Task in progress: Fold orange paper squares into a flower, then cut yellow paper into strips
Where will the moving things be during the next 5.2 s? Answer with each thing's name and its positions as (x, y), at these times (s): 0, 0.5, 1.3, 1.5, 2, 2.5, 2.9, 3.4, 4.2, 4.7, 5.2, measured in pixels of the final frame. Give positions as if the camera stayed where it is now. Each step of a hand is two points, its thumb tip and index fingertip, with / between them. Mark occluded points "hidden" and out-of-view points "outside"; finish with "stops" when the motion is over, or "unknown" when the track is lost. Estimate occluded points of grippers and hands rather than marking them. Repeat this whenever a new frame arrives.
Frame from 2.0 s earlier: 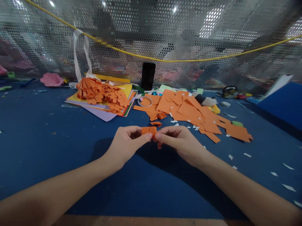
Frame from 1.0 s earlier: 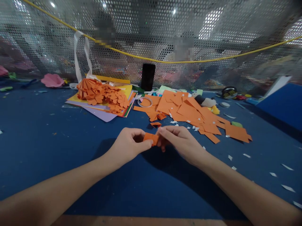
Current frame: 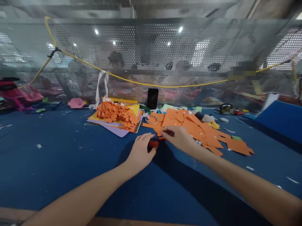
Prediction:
thin white tape roll: (151, 119) (149, 108) (165, 144) (169, 149) (174, 152) (174, 151) (160, 144) (154, 143) (155, 143) (143, 136) (142, 133)
left hand: (153, 147)/(156, 137) (142, 133)/(141, 128) (166, 151)/(169, 158) (169, 155)/(174, 162) (172, 163)/(175, 171) (173, 164)/(175, 170) (166, 155)/(170, 157) (163, 154)/(164, 152) (157, 147)/(159, 157) (148, 141)/(151, 133) (158, 149)/(162, 144)
right hand: (161, 132)/(159, 134) (152, 113)/(150, 113) (175, 145)/(170, 140) (175, 145)/(172, 143) (173, 146)/(167, 144) (171, 145)/(165, 139) (174, 146)/(168, 137) (168, 151)/(168, 147) (169, 153)/(163, 157) (174, 139)/(172, 135) (164, 144)/(169, 138)

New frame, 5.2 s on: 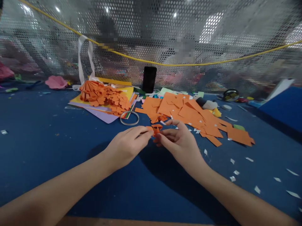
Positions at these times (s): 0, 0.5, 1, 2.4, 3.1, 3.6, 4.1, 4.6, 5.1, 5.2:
folded orange paper piece: (152, 131) (154, 135) (154, 137) (153, 139) (153, 139) (153, 139) (153, 139) (154, 139) (153, 134) (154, 135)
left hand: (148, 140)/(154, 134) (153, 137)/(152, 138) (154, 135)/(153, 138) (151, 138)/(151, 142) (150, 143)/(152, 146) (150, 143)/(152, 145) (150, 141)/(152, 145) (150, 141)/(152, 144) (150, 134)/(149, 136) (151, 135)/(150, 138)
right hand: (157, 134)/(165, 126) (162, 129)/(165, 125) (157, 133)/(158, 137) (158, 138)/(155, 138) (156, 140)/(154, 142) (157, 140)/(153, 142) (158, 138)/(153, 141) (158, 138)/(156, 141) (166, 129)/(163, 129) (163, 129)/(159, 129)

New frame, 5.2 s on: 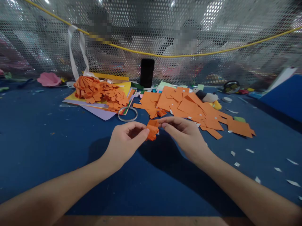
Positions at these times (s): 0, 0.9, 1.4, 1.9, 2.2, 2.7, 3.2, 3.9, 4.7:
folded orange paper piece: (152, 130) (151, 139) (152, 134) (150, 130) (152, 129) (156, 144) (156, 145) (156, 145) (157, 140)
thin white tape roll: (127, 114) (127, 114) (127, 114) (127, 114) (127, 114) (128, 114) (144, 124) (139, 127) (131, 122)
left hand: (149, 131)/(149, 133) (150, 134)/(150, 139) (149, 130)/(149, 130) (150, 129)/(145, 131) (152, 132)/(145, 134) (132, 123)/(133, 120) (148, 134)/(150, 134) (145, 134)/(146, 144) (142, 127)/(143, 127)
right hand: (162, 124)/(158, 124) (153, 135)/(152, 139) (151, 137)/(152, 142) (148, 142)/(151, 138) (156, 131)/(153, 131) (164, 138)/(154, 137) (158, 129)/(151, 120) (156, 134)/(154, 136) (160, 132)/(155, 124)

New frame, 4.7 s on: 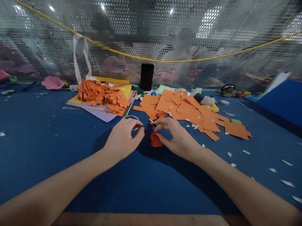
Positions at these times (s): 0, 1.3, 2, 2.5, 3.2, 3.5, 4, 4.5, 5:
folded orange paper piece: (156, 140) (152, 133) (155, 136) (148, 131) (147, 138) (148, 139) (149, 138) (151, 135) (152, 134)
left hand: (142, 128)/(143, 128) (148, 132)/(150, 133) (154, 136)/(156, 136) (147, 131)/(148, 133) (145, 139)/(146, 143) (146, 141)/(148, 146) (148, 140)/(149, 145) (148, 136)/(150, 140) (148, 136)/(152, 140)
right hand: (159, 133)/(154, 125) (153, 130)/(154, 134) (154, 133)/(158, 125) (156, 132)/(151, 133) (153, 137)/(149, 138) (153, 139)/(150, 139) (155, 137)/(152, 140) (158, 133)/(154, 135) (154, 129)/(151, 134)

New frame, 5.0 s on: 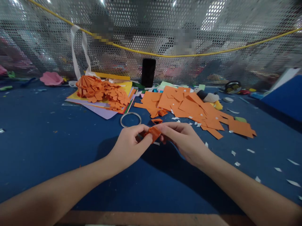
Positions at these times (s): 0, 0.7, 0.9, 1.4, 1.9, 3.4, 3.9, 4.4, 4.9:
folded orange paper piece: (154, 132) (152, 135) (157, 130) (150, 146) stops
folded orange paper piece: (157, 121) (157, 121) (157, 121) (157, 121) (157, 121) (157, 121) (160, 118) (152, 126) (153, 129)
thin white tape roll: (131, 120) (131, 120) (132, 121) (146, 124) (147, 126) (134, 112) (129, 118) stops
left hand: (150, 134)/(155, 139) (151, 132)/(153, 138) (139, 127)/(142, 122) (147, 131)/(151, 129) (152, 134)/(158, 129) (138, 120)/(142, 116) (141, 126)/(144, 120) (150, 127)/(151, 128) (152, 130)/(151, 135)
right hand: (157, 127)/(154, 132) (154, 130)/(154, 133) (157, 128)/(156, 130) (158, 130)/(151, 126) (160, 129)/(155, 129) (162, 138)/(154, 141) (163, 120)/(165, 110) (155, 127)/(162, 118) (163, 122)/(167, 117)

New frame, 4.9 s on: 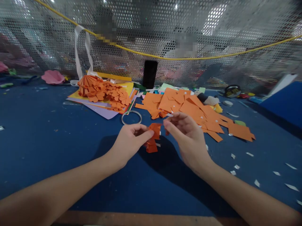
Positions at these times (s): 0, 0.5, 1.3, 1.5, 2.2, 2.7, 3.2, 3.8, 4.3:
folded orange paper piece: (155, 131) (156, 132) (160, 135) (156, 133) (155, 133) (157, 135) (158, 135) (151, 128) (154, 133)
left hand: (154, 131)/(153, 136) (155, 134)/(156, 136) (155, 138)/(158, 140) (155, 135)/(157, 137) (154, 135)/(155, 139) (152, 140)/(154, 143) (155, 138)/(156, 142) (151, 128)/(149, 132) (153, 133)/(155, 136)
right hand: (166, 123)/(170, 119) (158, 128)/(160, 132) (156, 134)/(169, 133) (158, 129)/(163, 123) (160, 135)/(156, 135) (160, 137)/(158, 139) (163, 135)/(158, 136) (170, 122)/(167, 121) (157, 130)/(156, 135)

